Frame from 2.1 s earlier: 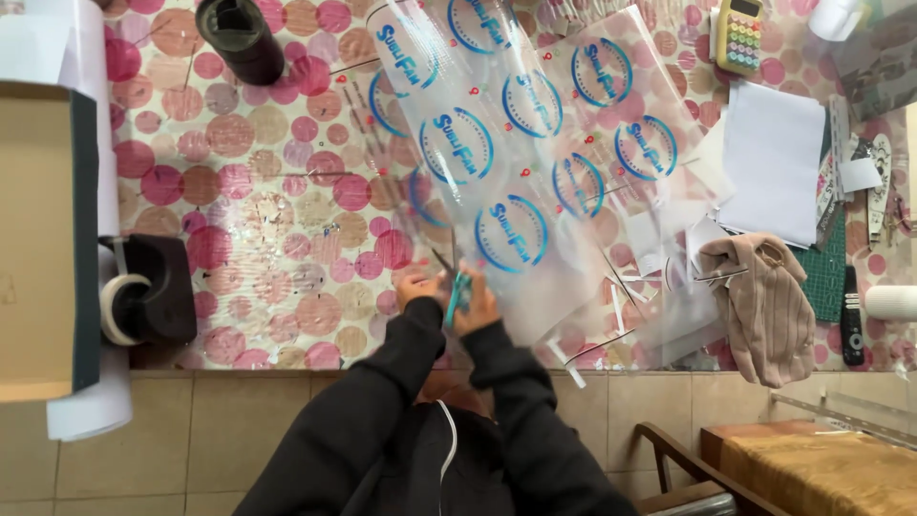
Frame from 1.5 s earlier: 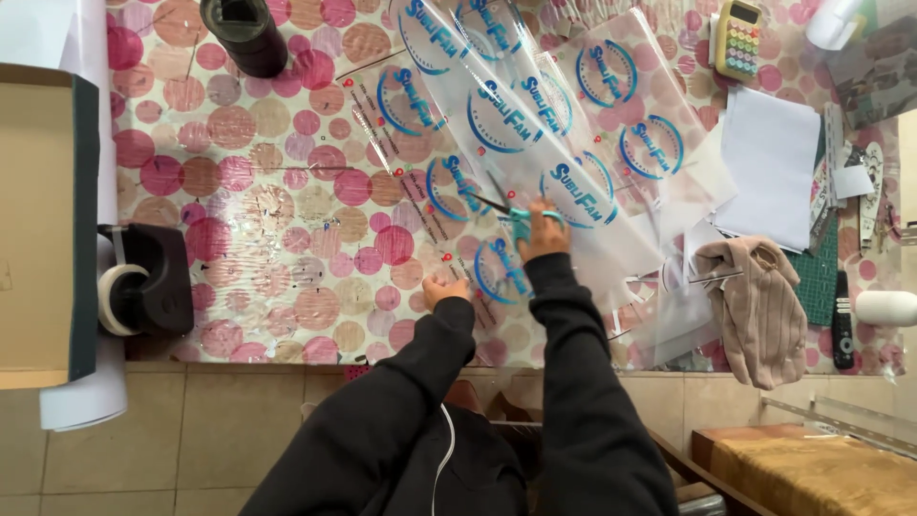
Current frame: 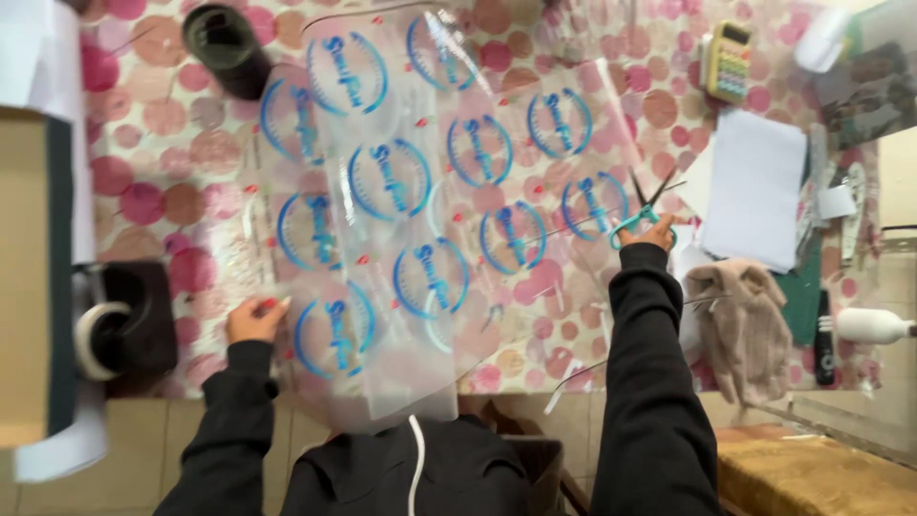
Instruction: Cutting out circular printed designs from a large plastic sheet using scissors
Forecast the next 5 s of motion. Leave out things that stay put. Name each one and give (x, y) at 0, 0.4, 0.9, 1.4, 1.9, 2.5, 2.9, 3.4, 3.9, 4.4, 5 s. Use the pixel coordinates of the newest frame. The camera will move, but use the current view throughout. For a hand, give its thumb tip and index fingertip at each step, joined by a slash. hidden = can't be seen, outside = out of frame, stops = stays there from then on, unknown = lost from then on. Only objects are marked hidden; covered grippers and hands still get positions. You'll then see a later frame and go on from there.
turquoise-handled scissors: (646, 214) (632, 177) (589, 235) (540, 300) (486, 372) (439, 447) (436, 455) stops
large clear plastic sheet with blue logos: (423, 208) (427, 198) (535, 205) (572, 184) (558, 180) (554, 204) (554, 211) (555, 213) stops
left hand: (292, 302)/(277, 302) (288, 295)/(269, 290) (297, 282)/(281, 281) (295, 255)/(279, 251) (326, 356)/(312, 349) (323, 371)/(321, 367) stops
right hand: (621, 229)/(659, 215) (617, 195)/(651, 171) unknown

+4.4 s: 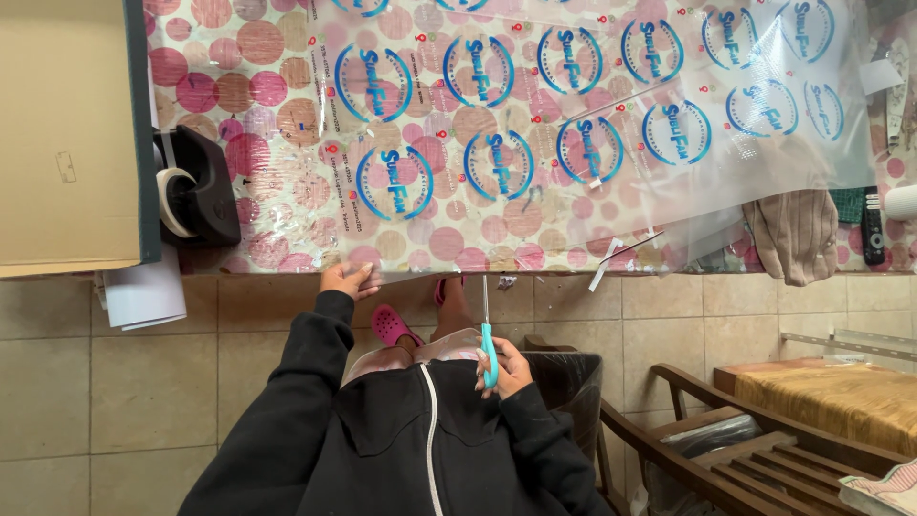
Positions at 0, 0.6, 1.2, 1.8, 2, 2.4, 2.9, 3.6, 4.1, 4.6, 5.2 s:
turquoise-handled scissors: (486, 334) (483, 334) (468, 320) (462, 292) (462, 293) (460, 288) (453, 282) (451, 256) (448, 244) (445, 229) (442, 217)
large clear plastic sheet with blue logos: (592, 96) (591, 96) (583, 107) (582, 115) (581, 117) (580, 116) (584, 99) (581, 95) (580, 81) stops
left hand: (370, 265)/(370, 263) (371, 264)/(369, 262) (371, 272)/(369, 272) (371, 272)/(368, 273) (371, 273)/(368, 273) (370, 273)/(368, 272) (369, 275)/(367, 273) (368, 275)/(366, 275) (366, 278)/(364, 277) stops
right hand: (480, 352)/(480, 338) (476, 353)/(477, 340) (469, 327)/(459, 320) (462, 303)/(457, 295) (459, 305)/(457, 297) (459, 301)/(456, 294) (449, 291)/(449, 285) (447, 267)/(448, 262) (444, 257)/(445, 250) (441, 240)/(444, 235) (439, 229)/(441, 222)

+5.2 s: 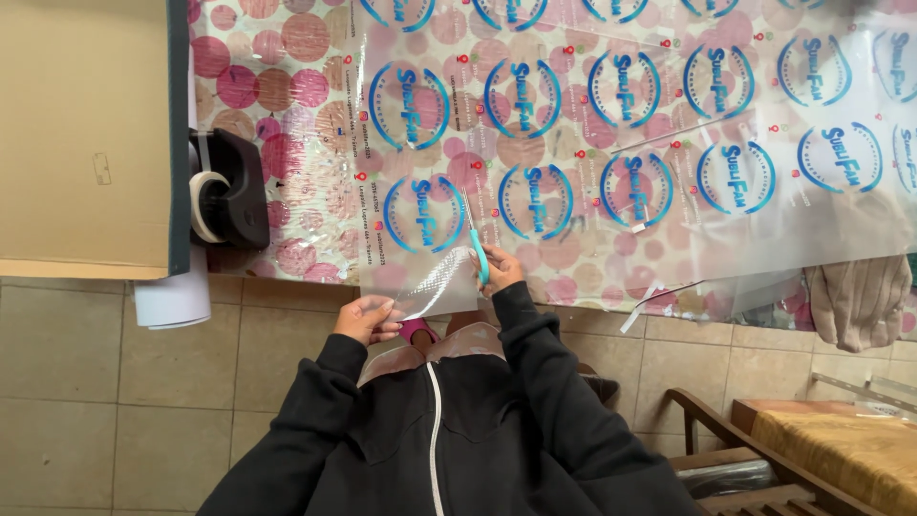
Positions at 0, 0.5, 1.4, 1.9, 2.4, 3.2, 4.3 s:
turquoise-handled scissors: (476, 242) (472, 225) (470, 199) (467, 189) (463, 180) (461, 165) (456, 140)
left hand: (392, 303)/(391, 301) (392, 305)/(392, 302) (393, 309)/(391, 307) (392, 311)/(391, 308) (391, 314)/(390, 311) (392, 320)/(391, 316) (396, 327)/(396, 324)
right hand: (471, 255)/(474, 246) (467, 234)/(471, 229) (463, 209)/(467, 205) (458, 198)/(460, 195) (455, 189)/(459, 185) (453, 175)/(458, 172) (449, 145)/(454, 146)

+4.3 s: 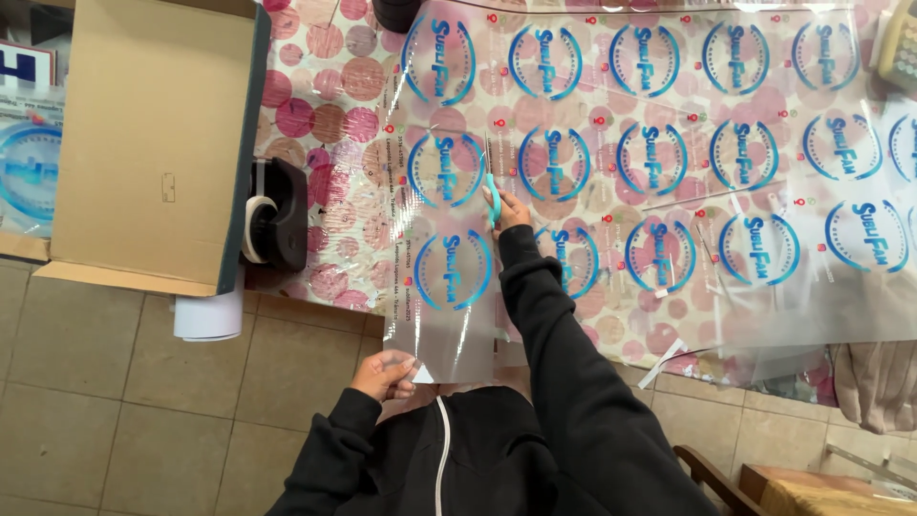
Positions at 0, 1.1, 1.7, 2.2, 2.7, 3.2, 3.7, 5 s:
turquoise-handled scissors: (491, 186) (486, 165) (484, 150) (482, 141) (478, 133) (476, 117) (475, 105) (466, 66)
large clear plastic sheet with blue logos: (662, 169) (654, 167) (656, 168) (656, 169) (657, 169) (660, 167) (663, 166) (705, 183)
left hand: (413, 362)/(412, 358) (411, 370)/(412, 368) (413, 373)/(413, 374) (414, 375)/(414, 377) (414, 377)/(413, 379) (416, 378)/(415, 380) (419, 381)/(419, 384) (424, 387)/(423, 388)
right hand: (484, 191)/(488, 192) (475, 169)/(479, 171) (476, 154)/(480, 161) (473, 147)/(477, 151) (469, 140)/(473, 141) (468, 125)/(472, 129) (466, 108)/(474, 116) (454, 66)/(463, 75)

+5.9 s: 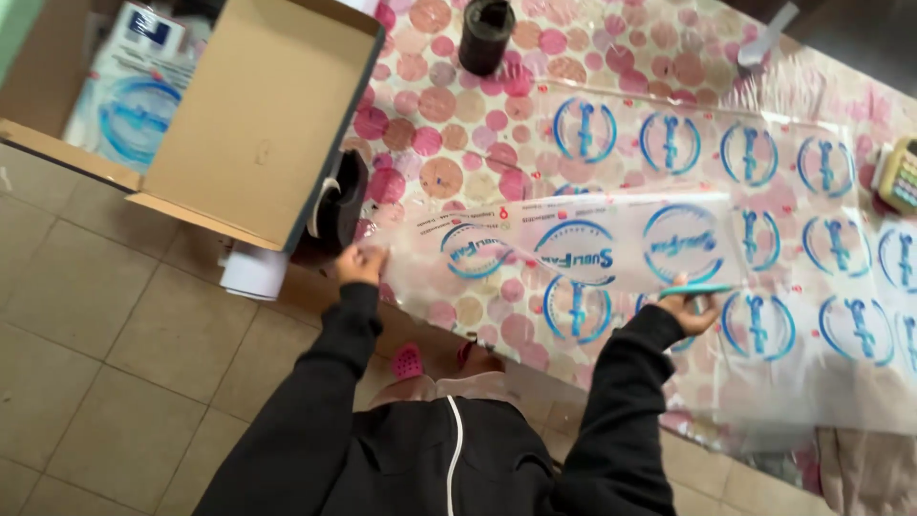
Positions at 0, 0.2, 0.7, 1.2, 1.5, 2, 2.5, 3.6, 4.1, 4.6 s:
turquoise-handled scissors: (702, 290) (693, 321) (700, 319) (499, 386) (457, 357) (452, 342) (447, 343) (447, 318) (444, 307) (441, 292)
clear plastic strip with three logos: (566, 251) (559, 280) (571, 282) (567, 271) (563, 273) (563, 270) (562, 271) (570, 277) stops
left hand: (388, 250)/(374, 244) (392, 243)/(386, 236) (405, 251)/(389, 234) (421, 311)/(417, 316) (414, 307)/(417, 313) (416, 310)/(420, 316) (414, 309)/(419, 314) (417, 325)/(420, 329) stops
right hand: (682, 272)/(710, 289) (667, 307)/(693, 324) (693, 318)/(715, 328) (501, 383)/(494, 376) (456, 366)/(451, 363) (448, 350)/(444, 349) (439, 352)/(442, 352) (438, 320)/(442, 325) (435, 312)/(441, 315) (431, 299)/(442, 303)

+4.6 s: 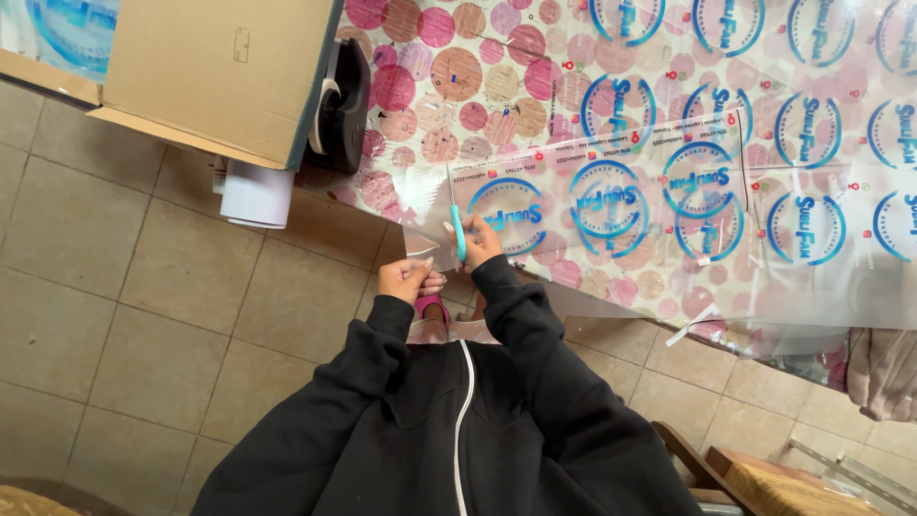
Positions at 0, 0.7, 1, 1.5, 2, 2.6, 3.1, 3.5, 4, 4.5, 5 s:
turquoise-handled scissors: (456, 219) (452, 207) (454, 254) (835, 352) outside (798, 355) (576, 307) (503, 300) (500, 278) stops
clear plastic strip with three logos: (600, 195) (606, 192) (606, 192) (601, 191) (604, 172) (577, 168) (540, 184) (539, 184) (537, 189) (539, 199) (537, 200)
small blank plastic offcut: hidden (422, 225) (416, 266) (798, 326) outside hidden hidden hidden hidden hidden hidden
left hand: (433, 261)/(435, 266) (422, 269)/(424, 270) (424, 310)/(422, 304) (440, 254)/(438, 255) (439, 209)/(430, 210) (415, 215)/(405, 216) (404, 237)/(396, 237) (426, 240)/(417, 232) (409, 240)/(408, 237) stops
right hand: (446, 227)/(456, 230) (445, 223)/(453, 217) (446, 280)/(462, 254) (796, 339)/(848, 354) outside (779, 347)/(800, 359) (591, 304)/(575, 311) (503, 308)/(497, 302) (499, 287)/(495, 284) (495, 283)/(494, 284) (491, 281)/(493, 282)

